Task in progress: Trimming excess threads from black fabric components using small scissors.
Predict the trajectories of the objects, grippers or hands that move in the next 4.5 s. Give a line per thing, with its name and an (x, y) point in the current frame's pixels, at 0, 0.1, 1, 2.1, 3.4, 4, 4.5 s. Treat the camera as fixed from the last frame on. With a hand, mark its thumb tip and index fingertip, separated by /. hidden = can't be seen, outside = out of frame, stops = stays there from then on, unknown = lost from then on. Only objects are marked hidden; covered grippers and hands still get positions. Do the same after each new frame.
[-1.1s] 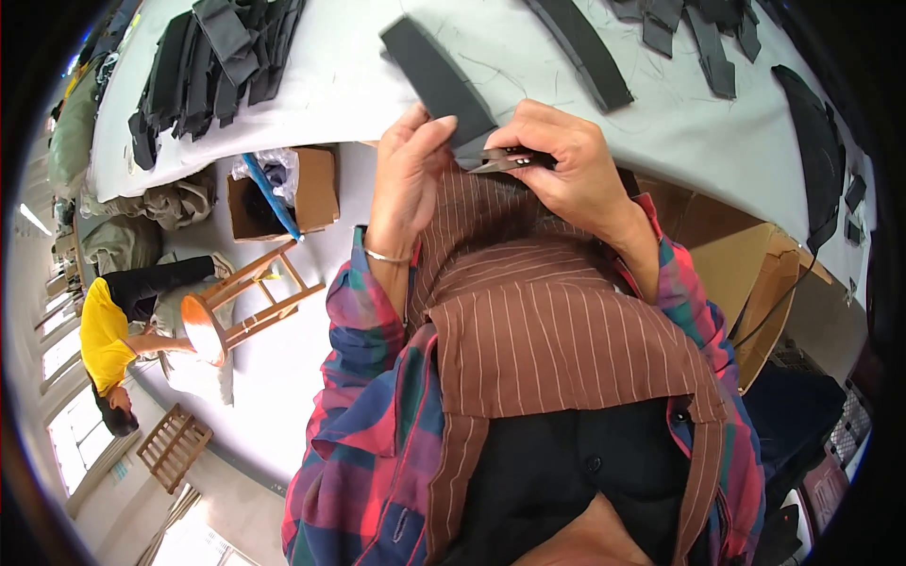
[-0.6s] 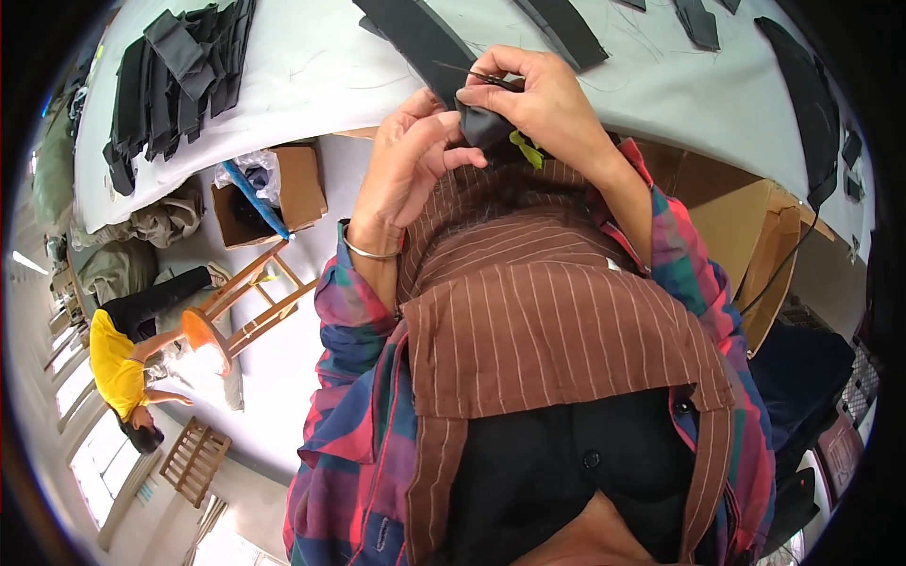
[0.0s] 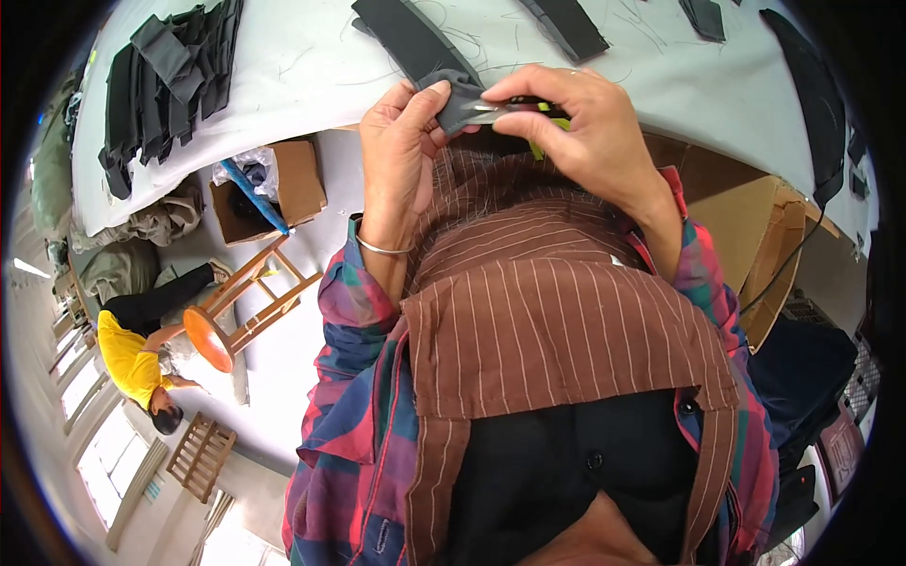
black fabric strip: (425, 54) (425, 54) (440, 106) (459, 139) stops
thread snips with green ribbon: (521, 108) (507, 113) (505, 39) (517, 51) (543, 45) (515, 58) (506, 59)
left hand: (438, 84)/(449, 80) (435, 87)/(445, 81) (328, 52)/(350, 33) (452, 75)/(478, 69) (448, 63)/(479, 68) stops
right hand: (500, 123)/(499, 99) (489, 124)/(495, 106) (471, 79)/(473, 68) (521, 62)/(511, 36) (536, 55)/(531, 36) (523, 72)/(519, 49) (517, 67)/(515, 52)

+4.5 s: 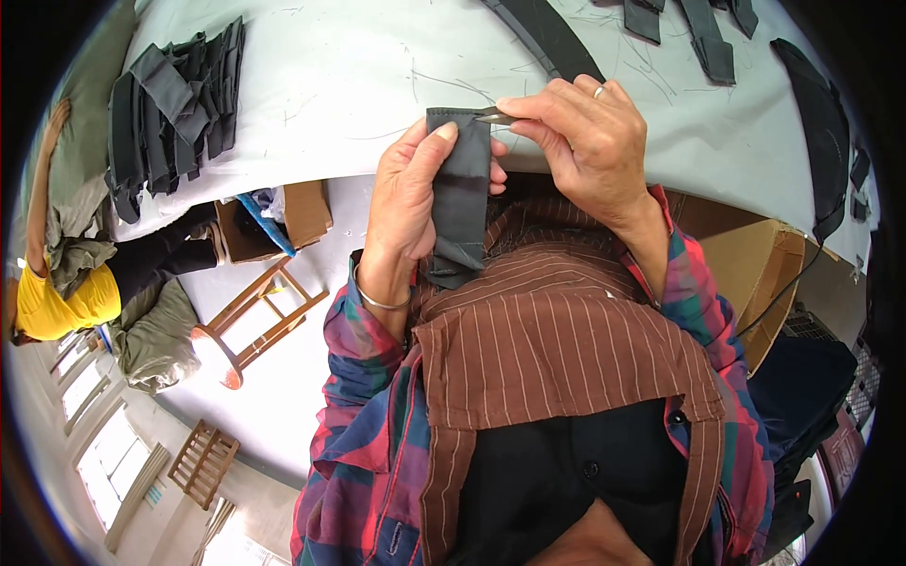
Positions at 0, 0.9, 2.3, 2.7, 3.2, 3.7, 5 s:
black fabric strip: (460, 195) (457, 199) (454, 201) (453, 202) (453, 204) (456, 201) (490, 171)
thread snips with green ribbon: (504, 116) (512, 118) (520, 119) (505, 121) (498, 122) (496, 150) (515, 113)
left hand: (447, 123)/(480, 122) (458, 128)/(472, 132) (448, 128)/(467, 129) (447, 127)/(467, 129) (463, 134)/(462, 129) (409, 113)/(461, 99) (478, 146)/(520, 122)
right hand: (515, 123)/(513, 110) (525, 128)/(522, 118) (515, 127)/(523, 117) (503, 132)/(509, 118) (501, 131)/(506, 121) (470, 170)/(464, 131) (463, 137)/(478, 146)

